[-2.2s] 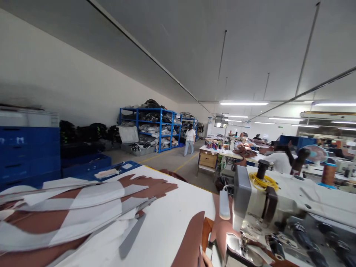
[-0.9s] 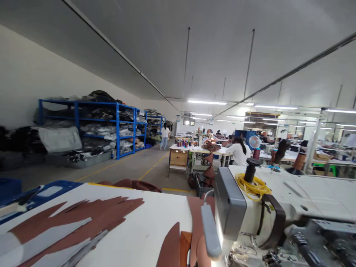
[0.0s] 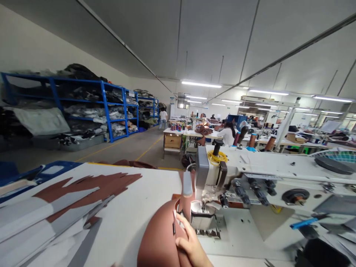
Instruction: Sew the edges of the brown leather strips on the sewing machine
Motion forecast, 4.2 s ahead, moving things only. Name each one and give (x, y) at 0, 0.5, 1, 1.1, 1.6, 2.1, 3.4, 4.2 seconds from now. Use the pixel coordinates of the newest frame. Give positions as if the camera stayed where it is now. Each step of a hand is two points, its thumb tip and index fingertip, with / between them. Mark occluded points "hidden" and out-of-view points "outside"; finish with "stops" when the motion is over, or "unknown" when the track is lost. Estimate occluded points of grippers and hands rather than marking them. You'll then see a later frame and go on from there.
brown leather strip: (162, 237) (182, 242) (195, 254) (195, 253) (197, 255) (197, 254) (201, 265) (199, 260)
right hand: (177, 246)/(175, 216) (195, 237)/(194, 211) (204, 239)/(202, 213) (205, 240)/(202, 213) (203, 239)/(201, 212) (208, 243)/(203, 214) (211, 236)/(206, 212) (213, 226)/(206, 216)

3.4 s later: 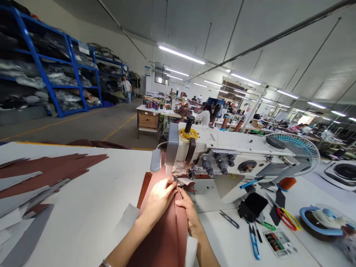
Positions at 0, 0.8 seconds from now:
left hand: (174, 188)/(176, 184) (175, 196)/(178, 188)
right hand: (178, 203)/(176, 185) (180, 196)/(176, 188)

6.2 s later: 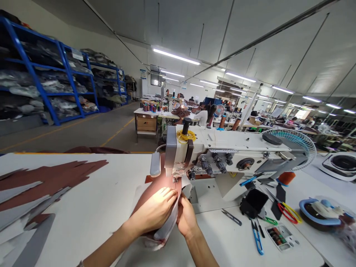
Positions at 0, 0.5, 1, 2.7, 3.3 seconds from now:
brown leather strip: (161, 199) (162, 194) (162, 193) (172, 199) (172, 195)

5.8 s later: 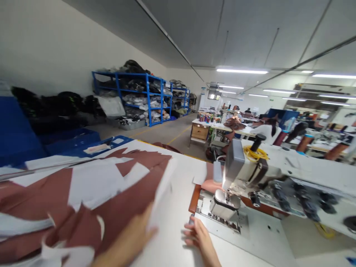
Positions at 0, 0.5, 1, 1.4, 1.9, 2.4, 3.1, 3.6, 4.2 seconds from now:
brown leather strip: hidden (191, 229) (198, 228) (206, 223) (207, 229) (209, 232) (218, 237) (219, 243) (217, 237)
right hand: (196, 220)/(190, 219) (199, 211)/(199, 201) (213, 218)/(208, 205) (220, 211)/(219, 198) (221, 216)/(218, 201) (221, 213)/(223, 201) (231, 217)/(228, 203) (231, 217)/(228, 203) (239, 207)/(226, 205)

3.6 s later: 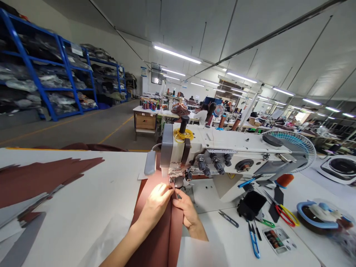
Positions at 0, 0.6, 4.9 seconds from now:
brown leather strip: (163, 231) (161, 228) (154, 204)
left hand: (171, 193)/(174, 192) (173, 197)/(175, 193) (164, 203)/(174, 195)
right hand: (173, 201)/(171, 189) (181, 188)/(170, 191) (172, 193)/(171, 188)

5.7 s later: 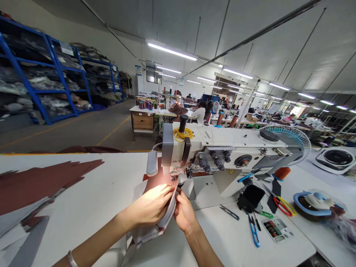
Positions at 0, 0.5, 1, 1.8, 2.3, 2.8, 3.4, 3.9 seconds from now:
brown leather strip: (158, 194) (159, 193) (161, 194) (167, 198) (170, 196) (174, 195) (171, 190) (168, 190)
left hand: (169, 204)/(176, 198) (166, 207)/(172, 202) (165, 205)/(170, 201) (175, 200)/(171, 198) (174, 194)/(171, 198) (170, 194)/(173, 189) (172, 194)/(172, 178) (168, 191)/(171, 176)
right hand: (174, 193)/(174, 187) (173, 193)/(175, 187) (174, 190)/(174, 187) (175, 191)/(174, 188) (174, 195)/(175, 187) (181, 189)/(176, 190) (180, 185)/(175, 187) (180, 183)/(177, 184)

